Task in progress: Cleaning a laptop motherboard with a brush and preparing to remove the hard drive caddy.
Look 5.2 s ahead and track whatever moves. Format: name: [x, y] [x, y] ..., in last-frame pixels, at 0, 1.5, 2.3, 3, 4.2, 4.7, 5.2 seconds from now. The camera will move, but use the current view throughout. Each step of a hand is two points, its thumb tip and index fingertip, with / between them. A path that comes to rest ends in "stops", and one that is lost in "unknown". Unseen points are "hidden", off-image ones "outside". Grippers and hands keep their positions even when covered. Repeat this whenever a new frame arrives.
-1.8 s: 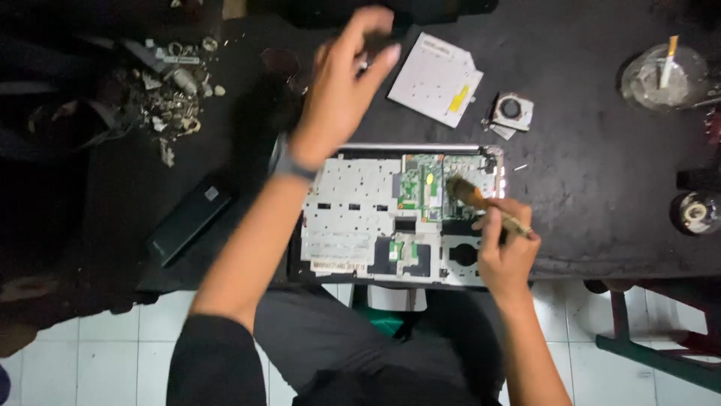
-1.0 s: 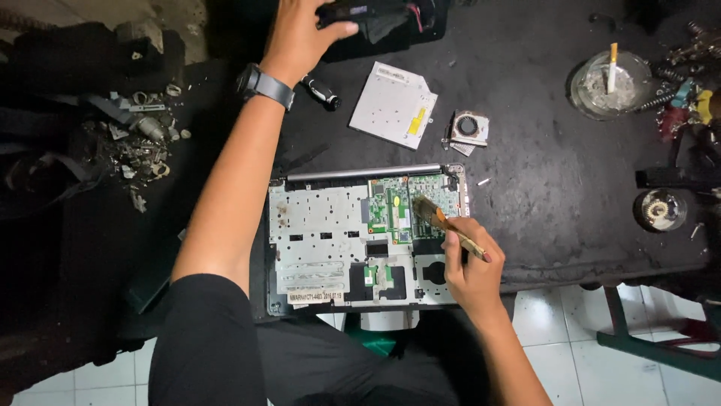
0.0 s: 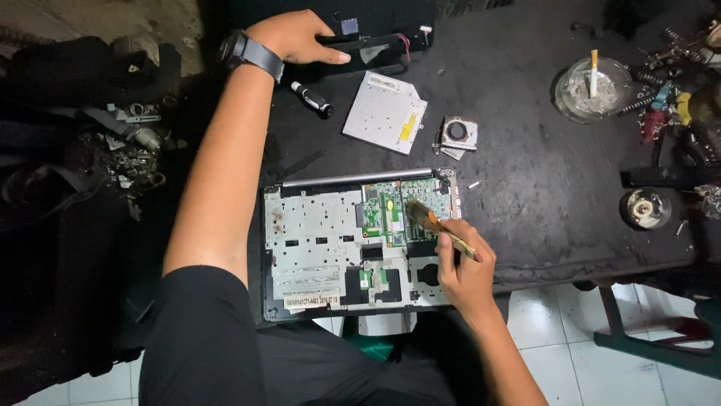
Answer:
wooden-handled paintbrush: [442, 230] [440, 229] [449, 237] [454, 207] [427, 209] [410, 203] [401, 204]
slim black pen-like tool: hidden [308, 253] [288, 259] [278, 263] [277, 264] [279, 264] [283, 262]
flat black laptop battery with red wires: [374, 50] [354, 54] stops
left hand: [348, 57]/[319, 61] [313, 254]/[329, 250] [289, 263]/[305, 262] [279, 261]/[300, 263] [280, 258]/[301, 259] stops
right hand: [445, 235]/[443, 225] [447, 225]/[440, 224] [462, 220]/[455, 227] [466, 190]/[461, 205] [423, 191]/[423, 204] [406, 190]/[407, 198] [400, 192]/[402, 202]

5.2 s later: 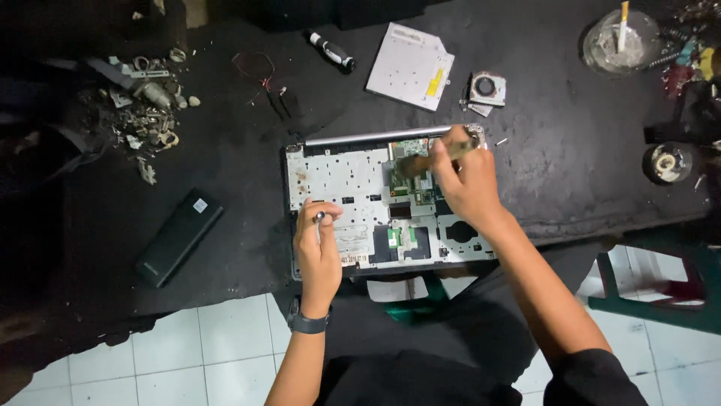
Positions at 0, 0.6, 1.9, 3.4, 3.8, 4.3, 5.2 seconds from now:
wooden-handled paintbrush: [435, 159] [440, 152] [442, 162] [445, 175] [460, 151] [471, 174] [514, 132]
slim black pen-like tool: [319, 218] [320, 218] [333, 216] [371, 214] stops
left hand: [322, 213]/[339, 216] [323, 212]/[341, 219] [337, 211]/[347, 217] [365, 216]/[368, 209] stops
right hand: [435, 146]/[435, 157] [436, 153]/[434, 169] [447, 153]/[436, 165] [456, 147]/[443, 164] [472, 141]/[456, 155] [486, 141]/[467, 159] [527, 114]/[512, 132]

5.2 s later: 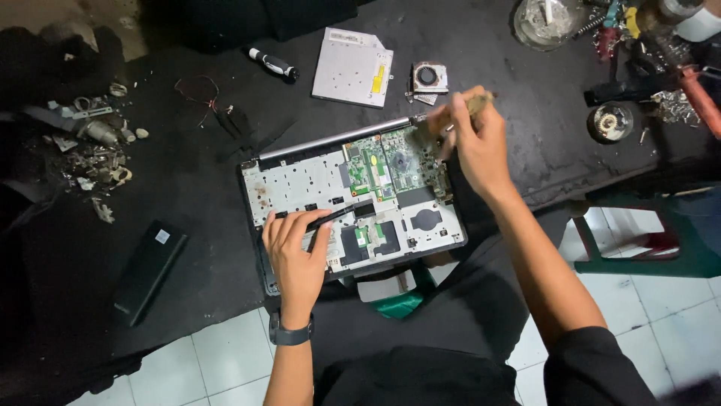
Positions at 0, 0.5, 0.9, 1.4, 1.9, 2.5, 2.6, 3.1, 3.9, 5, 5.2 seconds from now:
wooden-handled paintbrush: [453, 116] [467, 130] [474, 131] [475, 135] [473, 167] [442, 182] [436, 184] [398, 200] [333, 207] [257, 229] [255, 254]
slim black pen-like tool: [335, 215] [332, 216] [331, 215] [332, 215] [331, 217] [329, 216] [329, 217] [325, 218] [220, 235] [279, 321] [278, 322]
left hand: [327, 221]/[329, 213] [327, 220]/[329, 212] [327, 220]/[328, 211] [327, 220]/[327, 212] [326, 221]/[328, 212] [326, 220]/[327, 211] [325, 220]/[327, 211] [321, 222]/[322, 214] [223, 252]/[248, 238] [282, 337]/[280, 325] [283, 339]/[280, 326]
right hand: [460, 96]/[451, 116] [471, 101]/[458, 123] [478, 104]/[464, 125] [482, 112]/[467, 130] [469, 147]/[458, 174] [438, 165]/[425, 191] [433, 170]/[419, 201] [386, 188]/[385, 209] [326, 219]/[332, 216] [250, 242]/[252, 241] [232, 254]/[247, 253]

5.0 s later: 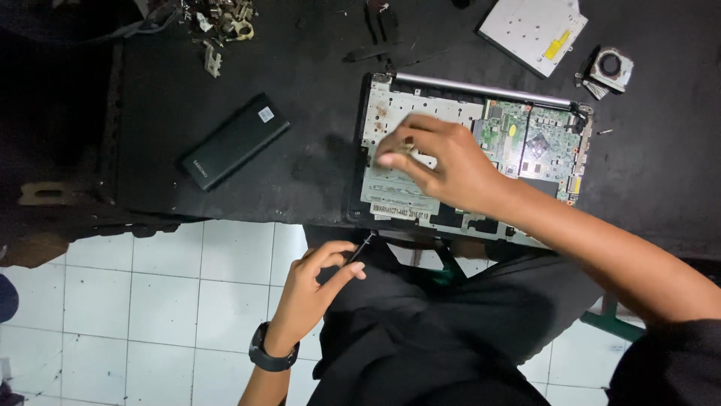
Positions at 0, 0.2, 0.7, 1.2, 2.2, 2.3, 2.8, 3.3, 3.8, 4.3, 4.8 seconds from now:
wooden-handled paintbrush: [394, 151] [378, 176] [391, 83] [400, 109] [495, 119] [492, 165] [516, 180] [556, 111] [530, 131] [583, 129] [588, 134]
slim black pen-like tool: [358, 250] [358, 251] [359, 252] [372, 254] [386, 161] [397, 161] [389, 164] [392, 165] stops
left hand: [359, 267]/[356, 254] [359, 269]/[357, 255] [361, 271]/[358, 257] [372, 271]/[371, 257] [390, 201]/[386, 143] [391, 203]/[396, 126] [379, 198]/[393, 123] [379, 198]/[389, 126] [380, 200]/[390, 127] [381, 199]/[396, 120] [385, 200]/[398, 125]
right hand: [382, 162]/[380, 161] [363, 166]/[365, 171] [374, 95]/[376, 101] [387, 107]/[392, 117] [487, 139]/[485, 138] [483, 167]/[480, 165] [511, 176]/[505, 173] [548, 122]/[542, 109] [526, 130]/[515, 132] [569, 128]/[572, 129] [581, 139]/[577, 140]

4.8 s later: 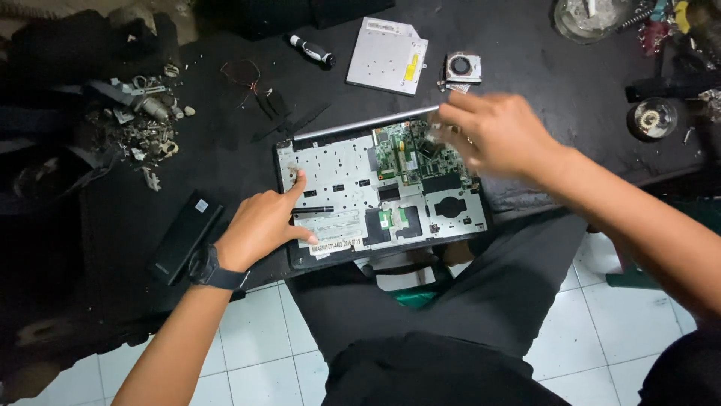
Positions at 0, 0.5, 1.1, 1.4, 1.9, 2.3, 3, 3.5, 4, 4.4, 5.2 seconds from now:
wooden-handled paintbrush: [442, 129] [443, 147] [442, 140] [430, 143] [439, 129] [441, 118] [436, 123] [429, 125] [431, 135] [429, 138] [440, 110]
right hand: [437, 135]/[438, 135] [433, 141]/[446, 143] [433, 132]/[453, 140] [426, 135]/[435, 143] [429, 130]/[442, 135] [427, 116]/[446, 123] [424, 122]/[438, 126] [420, 126]/[431, 128] [424, 132]/[434, 137] [423, 137]/[429, 142] [428, 123]/[440, 126]

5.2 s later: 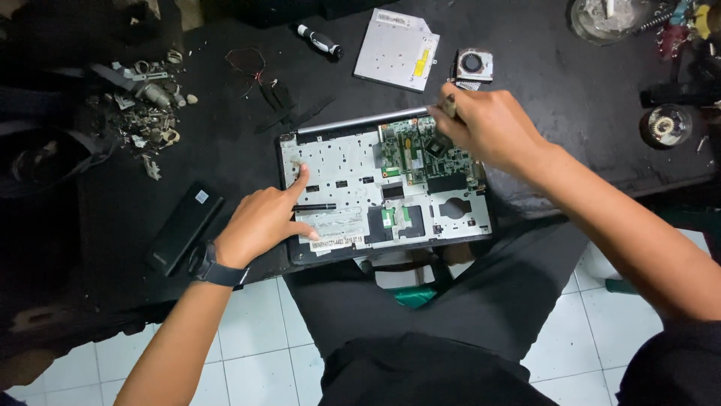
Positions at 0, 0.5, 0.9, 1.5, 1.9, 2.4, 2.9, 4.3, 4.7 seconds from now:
wooden-handled paintbrush: [449, 108] [440, 124] [463, 133] [474, 164] [477, 233] [460, 223] [425, 165] [454, 202] [482, 162]
slim black pen-like tool: [314, 208] [314, 207] [314, 205] [359, 190] [377, 178] [372, 176] [354, 165] [358, 159] [358, 157]
left hand: [312, 238]/[307, 168] [315, 237]/[308, 168] [317, 237]/[309, 167] [363, 213]/[365, 160] [377, 221]/[385, 156] [374, 223]/[381, 158] [363, 219]/[356, 147] stops
right hand: [436, 122]/[448, 125] [434, 123]/[442, 126] [452, 135]/[463, 130] [472, 174]/[480, 174] [471, 229]/[474, 231] [453, 221]/[464, 229] [410, 171]/[426, 176] [446, 192]/[440, 187] [482, 149]/[488, 153]

